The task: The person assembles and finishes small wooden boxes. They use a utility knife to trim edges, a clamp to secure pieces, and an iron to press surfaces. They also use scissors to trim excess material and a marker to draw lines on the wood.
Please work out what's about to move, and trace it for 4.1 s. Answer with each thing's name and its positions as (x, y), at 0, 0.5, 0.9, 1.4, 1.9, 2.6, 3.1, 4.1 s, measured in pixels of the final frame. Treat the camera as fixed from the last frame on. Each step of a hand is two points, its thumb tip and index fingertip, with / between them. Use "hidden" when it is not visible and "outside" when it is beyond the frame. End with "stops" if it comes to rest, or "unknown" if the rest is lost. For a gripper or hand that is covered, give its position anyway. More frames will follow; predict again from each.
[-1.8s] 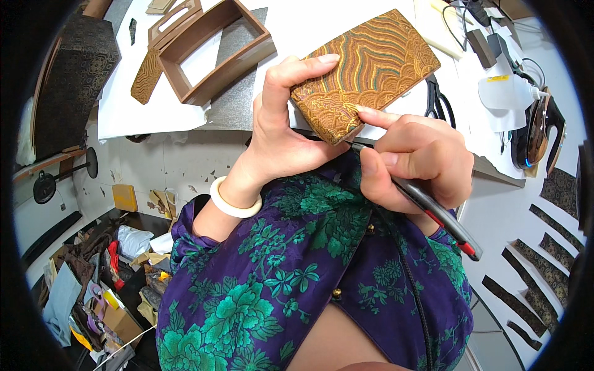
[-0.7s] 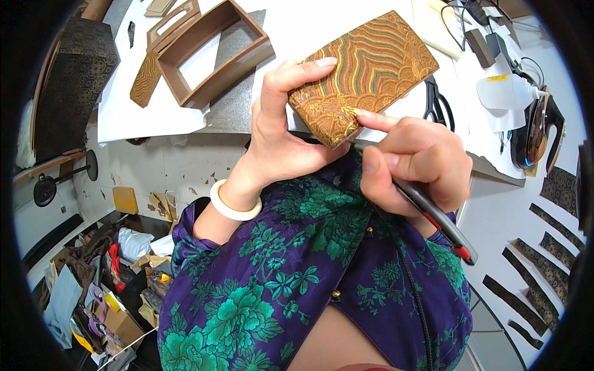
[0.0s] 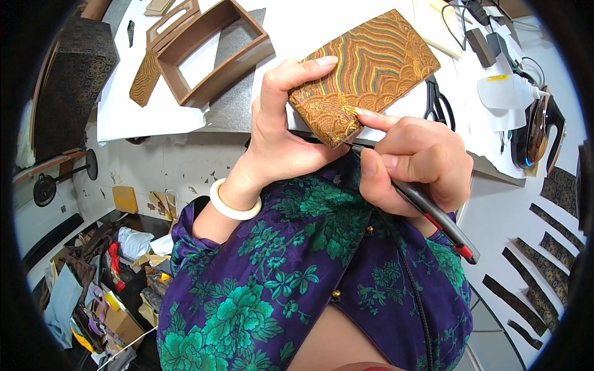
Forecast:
grey and red utility knife: (422, 203) (423, 204) (424, 202) (422, 203) (420, 204) (412, 205) (413, 203) (406, 206)

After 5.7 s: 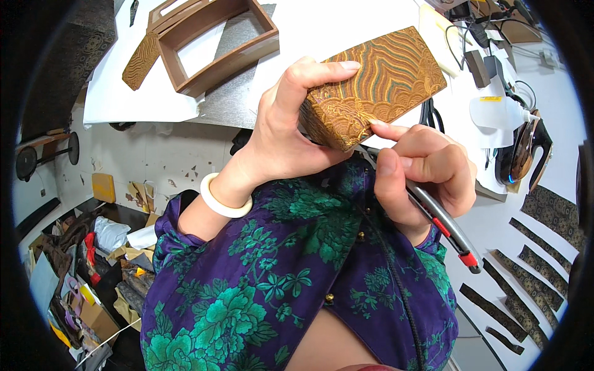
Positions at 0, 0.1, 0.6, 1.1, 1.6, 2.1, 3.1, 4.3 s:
gold patterned fabric-covered box: (371, 87) (371, 88) (371, 87) (374, 85) (376, 81) (369, 77) (395, 72) (391, 95)
grey and red utility knife: (427, 204) (425, 207) (426, 206) (416, 209) (451, 170) (450, 168) (476, 154) (462, 190)
left hand: (357, 131)/(351, 67) (358, 129)/(350, 66) (356, 131)/(350, 67) (356, 136)/(342, 68) (325, 81)/(330, 62) (327, 139)/(338, 59) (387, 103)/(411, 24) (363, 123)/(414, 54)
right hand: (369, 148)/(402, 168) (365, 152)/(398, 174) (366, 150)/(399, 172) (382, 154)/(409, 169) (419, 125)/(448, 133) (418, 120)/(443, 127) (473, 109)/(473, 118) (419, 126)/(443, 149)

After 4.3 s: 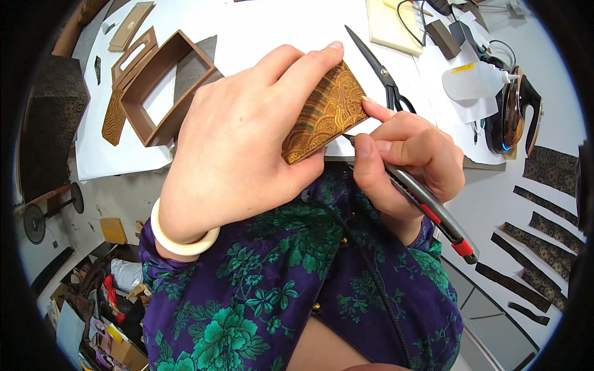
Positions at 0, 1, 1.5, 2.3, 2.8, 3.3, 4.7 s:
grey and red utility knife: (420, 193) (426, 185) (426, 186) (431, 182) (429, 187) (433, 181) (440, 184)
right hand: (356, 134)/(389, 152) (359, 129)/(393, 148) (362, 130)/(396, 149) (365, 127)/(402, 149) (366, 125)/(398, 147) (366, 124)/(395, 143) (399, 125)/(422, 145)

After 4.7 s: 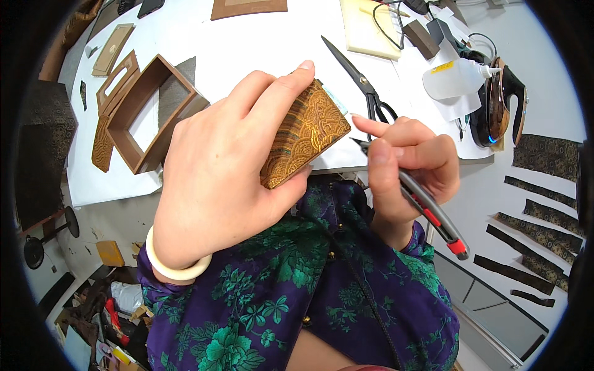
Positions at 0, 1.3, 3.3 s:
grey and red utility knife: (420, 195) (402, 198) (389, 202)
right hand: (374, 140)/(398, 157) (337, 150)/(369, 163) (330, 161)/(364, 165)

